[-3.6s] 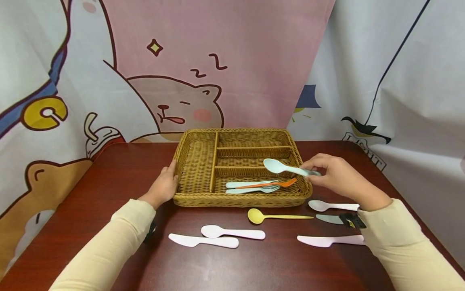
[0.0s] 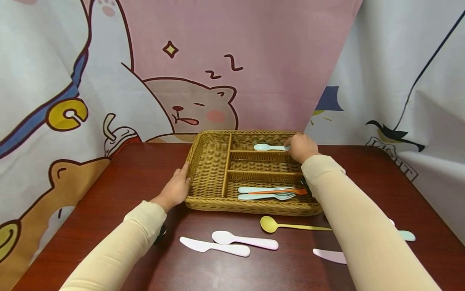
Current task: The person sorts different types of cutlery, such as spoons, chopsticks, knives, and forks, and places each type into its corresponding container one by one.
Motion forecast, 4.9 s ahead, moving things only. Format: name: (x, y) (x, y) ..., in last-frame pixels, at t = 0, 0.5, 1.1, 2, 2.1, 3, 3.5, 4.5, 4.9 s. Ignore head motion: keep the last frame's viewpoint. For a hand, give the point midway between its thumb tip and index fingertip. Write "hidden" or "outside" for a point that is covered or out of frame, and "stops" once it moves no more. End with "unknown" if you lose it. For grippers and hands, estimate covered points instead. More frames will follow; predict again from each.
light blue plastic spoon: (275, 148) (273, 151) (278, 151) (287, 152) stops
right hand: (292, 148) (291, 149) (286, 146) (293, 144) (295, 146) (307, 181) (308, 205) (310, 226) (310, 230)

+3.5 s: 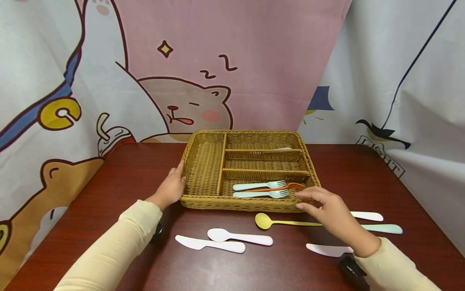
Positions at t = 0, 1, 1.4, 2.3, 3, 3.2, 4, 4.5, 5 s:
yellow long-handled spoon: (284, 222) (284, 222) (284, 223) (284, 224) (283, 223) (283, 223) (281, 207) (282, 182) (275, 165)
right hand: (301, 202) (303, 222) (303, 226) (304, 229) (306, 230) (306, 229) (304, 210) (304, 188) (297, 170)

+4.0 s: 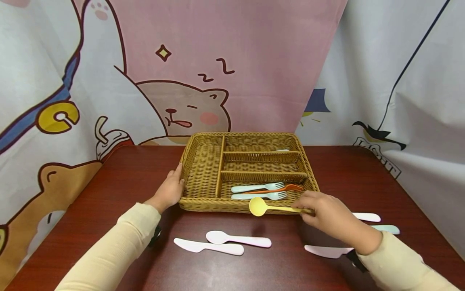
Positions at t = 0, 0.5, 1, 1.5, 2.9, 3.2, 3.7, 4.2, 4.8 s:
yellow long-handled spoon: (279, 209) (279, 184) (272, 167) (266, 149) stops
right hand: (302, 211) (302, 189) (295, 171) (287, 153) (281, 146) (283, 146) (282, 147) (280, 146) (277, 141)

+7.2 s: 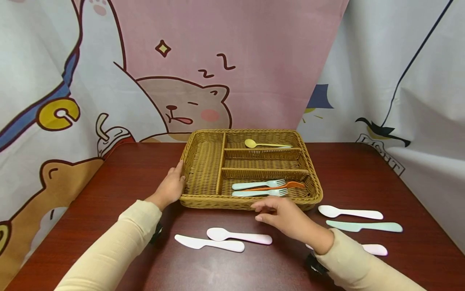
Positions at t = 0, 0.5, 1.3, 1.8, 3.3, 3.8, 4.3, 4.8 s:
pale pink plastic spoon: (238, 236) (238, 236) (238, 236) (238, 236) (241, 220) (250, 199) (261, 179) (269, 165)
right hand: (259, 214) (257, 227) (255, 241) (256, 243) (262, 226) (271, 203) (279, 183) (286, 168)

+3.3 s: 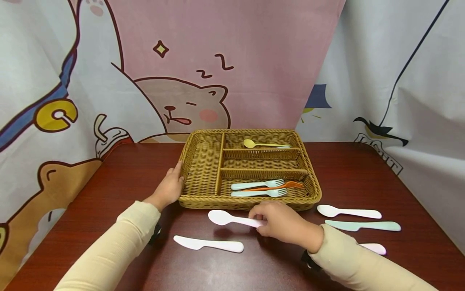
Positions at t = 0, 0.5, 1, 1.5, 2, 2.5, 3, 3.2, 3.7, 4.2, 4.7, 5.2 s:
pale pink plastic spoon: (240, 220) (249, 199) (260, 179) (267, 165) (266, 152) (264, 146) stops
right hand: (261, 226) (269, 203) (277, 183) (285, 168) (284, 155) (282, 148) (281, 144) (281, 144) (279, 143) stops

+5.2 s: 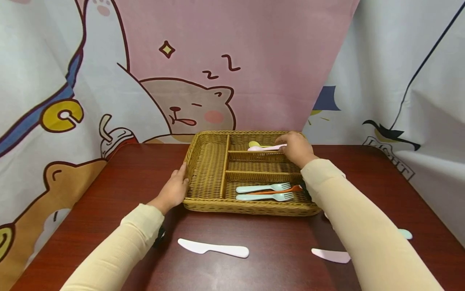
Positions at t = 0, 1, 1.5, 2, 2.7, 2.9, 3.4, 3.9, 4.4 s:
right hand: (284, 146) (300, 145) (313, 157) (332, 168) (352, 182) (356, 187) (364, 199) (368, 211) (372, 218)

